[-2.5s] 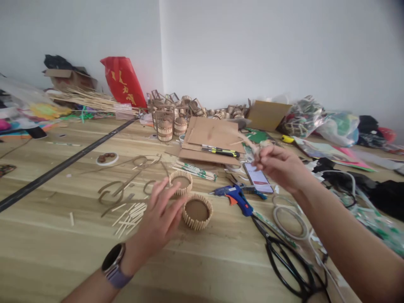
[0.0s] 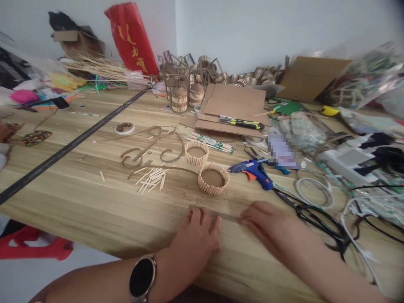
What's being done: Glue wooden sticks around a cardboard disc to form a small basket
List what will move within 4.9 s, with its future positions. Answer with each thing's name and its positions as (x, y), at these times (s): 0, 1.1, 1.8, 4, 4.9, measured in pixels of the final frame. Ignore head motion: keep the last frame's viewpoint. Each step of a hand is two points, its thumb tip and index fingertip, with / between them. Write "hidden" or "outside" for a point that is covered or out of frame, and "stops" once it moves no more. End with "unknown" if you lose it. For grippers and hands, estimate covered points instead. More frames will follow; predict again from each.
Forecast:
long brown cardboard strip: (232, 219) (223, 214) (226, 217) (236, 215) (293, 224)
thin roll of white double-sided tape: (314, 192) (314, 192) (314, 192) (251, 191) (239, 204)
left hand: (217, 245)/(217, 217) (215, 224)/(218, 222) (220, 229)/(220, 226) (224, 224)/(225, 230) (219, 207)/(230, 197)
right hand: (248, 220)/(246, 228) (228, 217)/(227, 222) (232, 216)/(225, 223) (252, 214)/(252, 218) (242, 223)/(244, 228)

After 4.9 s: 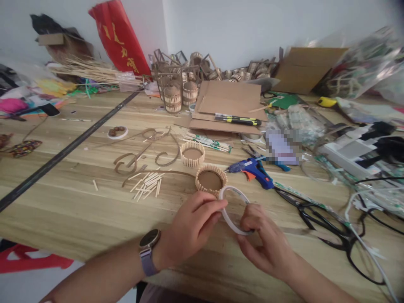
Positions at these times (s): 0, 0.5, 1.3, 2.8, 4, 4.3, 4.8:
long brown cardboard strip: (290, 231) (290, 231) (290, 231) (232, 222) (211, 217) (212, 220) (202, 220)
thin roll of white double-sided tape: (237, 210) (240, 217) (242, 218) (257, 246) (234, 238) (239, 242) (228, 238)
left hand: (216, 213)/(228, 202) (216, 215)/(223, 212) (222, 220)/(226, 220) (225, 247)/(227, 221) (216, 260)/(212, 258) (208, 255)/(207, 245) (209, 258)/(206, 236)
right hand: (242, 229)/(244, 235) (245, 228)/(244, 231) (249, 229)/(248, 236) (236, 222)/(242, 225) (213, 217)/(221, 217) (217, 219)/(224, 222) (206, 216)/(210, 222)

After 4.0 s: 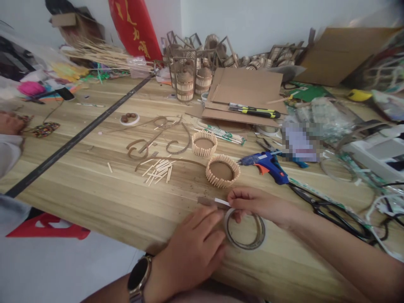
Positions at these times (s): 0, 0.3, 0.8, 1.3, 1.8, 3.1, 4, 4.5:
long brown cardboard strip: (222, 206) (222, 209) (212, 208) (210, 209) (207, 207) (209, 208) (219, 208) (227, 208)
thin roll of white double-sided tape: (245, 228) (249, 232) (236, 228) (237, 230) (238, 231) (237, 230) (252, 224) (277, 227)
left hand: (226, 246)/(221, 244) (217, 241)/(216, 232) (217, 244)/(215, 223) (214, 241)/(212, 225) (197, 213)/(202, 210) (201, 212)/(204, 213) (201, 219)/(206, 217) (199, 221)/(206, 216)
right hand: (225, 206)/(232, 207) (228, 208)/(235, 212) (215, 205)/(219, 211) (215, 206)/(220, 213) (216, 206)/(220, 213) (217, 207)/(220, 214) (226, 204)/(234, 211) (244, 207)/(251, 211)

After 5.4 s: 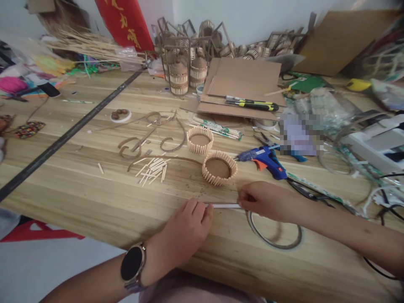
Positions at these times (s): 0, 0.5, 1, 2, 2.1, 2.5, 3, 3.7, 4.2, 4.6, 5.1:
long brown cardboard strip: (226, 206) (226, 207) (225, 207) (242, 208) (245, 209) (251, 210) (252, 210) (252, 210) (216, 206) (261, 213) (266, 214)
thin roll of white double-sided tape: (274, 228) (275, 230) (275, 231) (278, 227) (284, 227) (307, 235) (308, 238) (305, 238) (301, 237) (303, 239) (324, 245)
left hand: (201, 218)/(209, 207) (200, 219)/(209, 207) (201, 220)/(210, 208) (226, 216)/(229, 213) (226, 216)/(229, 211) (225, 217)/(233, 208) (225, 219)/(236, 207) (229, 221)/(237, 211) (253, 225)/(250, 223) (248, 226)/(246, 225) (248, 227)/(247, 228)
right hand: (243, 202)/(247, 209) (244, 203)/(246, 210) (243, 203)/(245, 209) (250, 206)/(260, 214) (256, 208)/(267, 215) (271, 215)/(276, 219) (269, 212)/(278, 218) (269, 210)/(275, 216) (268, 211)/(269, 216) (265, 211)/(277, 219) (282, 219)/(294, 227)

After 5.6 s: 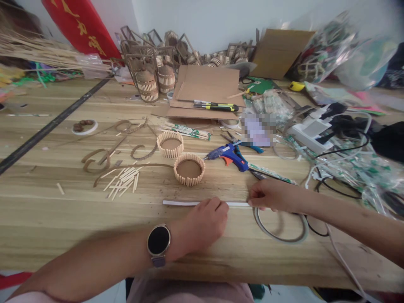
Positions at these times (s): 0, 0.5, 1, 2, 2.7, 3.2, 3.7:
long brown cardboard strip: (235, 205) (237, 204) (234, 212) (224, 161) (218, 151) (210, 160) (205, 187)
thin roll of white double-sided tape: (280, 222) (280, 222) (267, 228) (277, 184) (268, 160) hidden hidden
left hand: (220, 220)/(220, 219) (223, 218)/(223, 217) (224, 211)/(227, 207) (166, 169)/(170, 169) (169, 148)/(169, 152) (162, 164)/(169, 161) (175, 185)/(185, 171)
right hand: (249, 204)/(258, 209) (250, 201)/(257, 207) (246, 208)/(251, 217) (268, 170)/(269, 176) (257, 153)/(258, 158) (234, 163)/(229, 164) unknown

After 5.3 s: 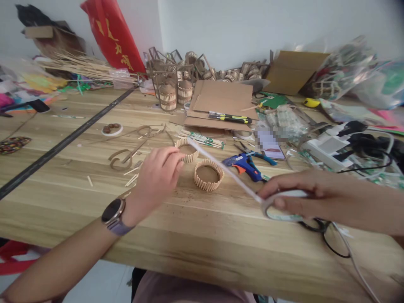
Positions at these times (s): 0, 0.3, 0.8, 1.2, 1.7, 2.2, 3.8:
long brown cardboard strip: (230, 173) (240, 222) (238, 233) (223, 222) (224, 222) (223, 221) (221, 211)
thin roll of white double-sided tape: (287, 206) (294, 241) (275, 236) (257, 230) (262, 236) (263, 238) (281, 226)
left hand: (180, 163)/(182, 160) (241, 221)/(240, 214) (231, 225)/(229, 236) (214, 218)/(210, 227) (212, 219)/(207, 227) (210, 219)/(209, 220) (170, 203)/(188, 204)
right hand: (265, 202)/(258, 203) (277, 245)/(266, 251) (250, 234)/(248, 240) (229, 220)/(247, 227) (234, 221)/(243, 232) (234, 222)/(239, 226) (259, 215)/(263, 222)

